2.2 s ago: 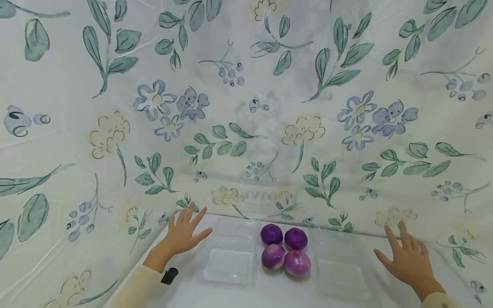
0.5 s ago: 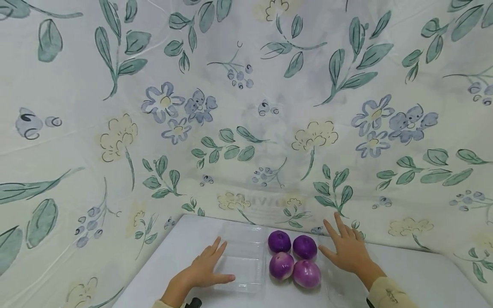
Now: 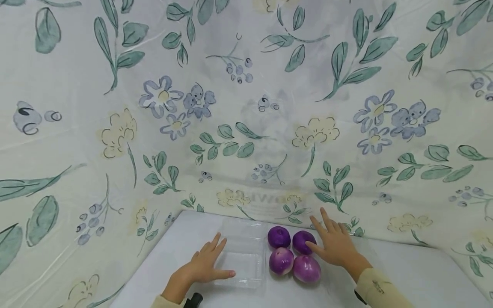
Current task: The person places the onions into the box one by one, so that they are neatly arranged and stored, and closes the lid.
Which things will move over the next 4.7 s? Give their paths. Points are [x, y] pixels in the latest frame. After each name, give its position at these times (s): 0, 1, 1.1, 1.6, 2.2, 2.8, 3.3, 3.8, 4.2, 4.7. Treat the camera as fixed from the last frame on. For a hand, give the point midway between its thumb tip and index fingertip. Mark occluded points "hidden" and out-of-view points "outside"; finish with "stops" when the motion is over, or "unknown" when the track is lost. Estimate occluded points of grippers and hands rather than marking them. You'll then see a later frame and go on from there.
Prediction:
purple and white onion: [281, 261] [281, 261] [281, 261] [278, 264] [278, 260] [277, 252] [267, 248] [252, 250] [242, 256] [234, 256]
right hand: [295, 228] [262, 244] [261, 247] [256, 263] [256, 260] [255, 251] [244, 246] [231, 249] [223, 256] [218, 255]

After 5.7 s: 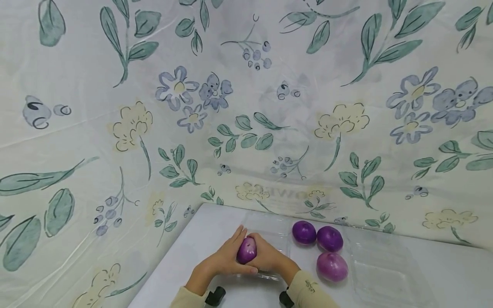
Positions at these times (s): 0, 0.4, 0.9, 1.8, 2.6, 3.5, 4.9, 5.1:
right hand: [232, 250] [231, 250] [234, 247] [245, 243] [266, 239] [297, 246] [306, 258] [304, 259]

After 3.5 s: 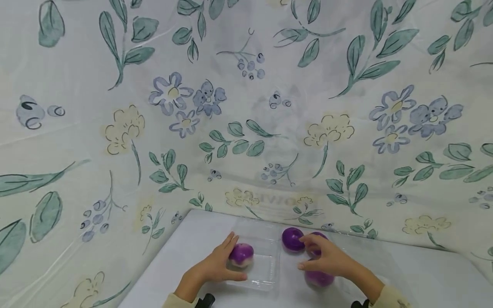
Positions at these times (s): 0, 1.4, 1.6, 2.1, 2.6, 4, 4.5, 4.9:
light purple onion: [319, 274] [317, 269] [316, 269] [310, 275] [305, 280] [301, 276] [306, 257] [302, 246]
right hand: [286, 250] [295, 262] [293, 264] [286, 275] [285, 279] [280, 275] [286, 256] [282, 244]

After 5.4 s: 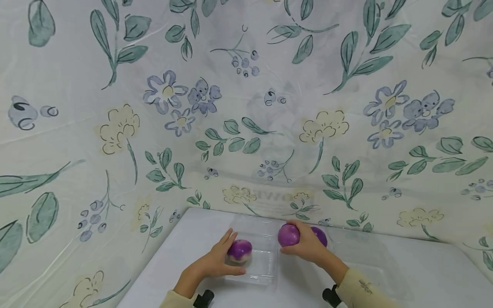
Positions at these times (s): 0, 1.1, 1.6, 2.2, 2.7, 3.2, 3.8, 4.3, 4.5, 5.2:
light purple onion: [290, 235] [263, 246] [260, 250] [260, 254] [260, 256] stops
right hand: [270, 235] [245, 244] [242, 249] [242, 253] [241, 255] [240, 251] [249, 239] [253, 231] [255, 230] [260, 234]

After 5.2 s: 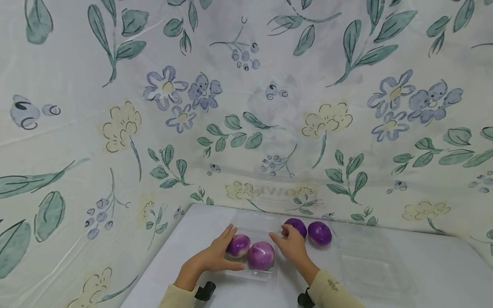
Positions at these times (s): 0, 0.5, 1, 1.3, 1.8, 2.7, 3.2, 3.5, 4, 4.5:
purple and white onion: [239, 246] [239, 246] [239, 246] [239, 246] [239, 246] [239, 246] [239, 246] [239, 246] [245, 242] [247, 238]
light purple onion: [261, 255] [261, 255] [261, 255] [261, 255] [261, 255] [261, 255] [261, 255] [261, 255] [266, 251] [268, 247]
right hand: [263, 229] [265, 228] [264, 229] [264, 229] [265, 231] [266, 234] [267, 230] [269, 235] [269, 249] [269, 247]

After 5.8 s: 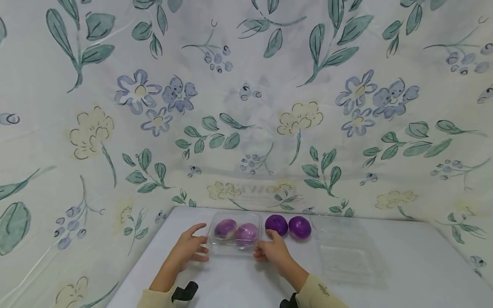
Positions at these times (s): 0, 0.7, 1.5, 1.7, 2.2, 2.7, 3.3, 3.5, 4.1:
left hand: [195, 229] [193, 221] [185, 217] [185, 215] [187, 211] [217, 204] [264, 203] [275, 208] [296, 219]
right hand: [250, 235] [286, 231] [356, 226] [361, 227] [361, 231] [350, 239] [342, 248] [344, 249] [347, 250]

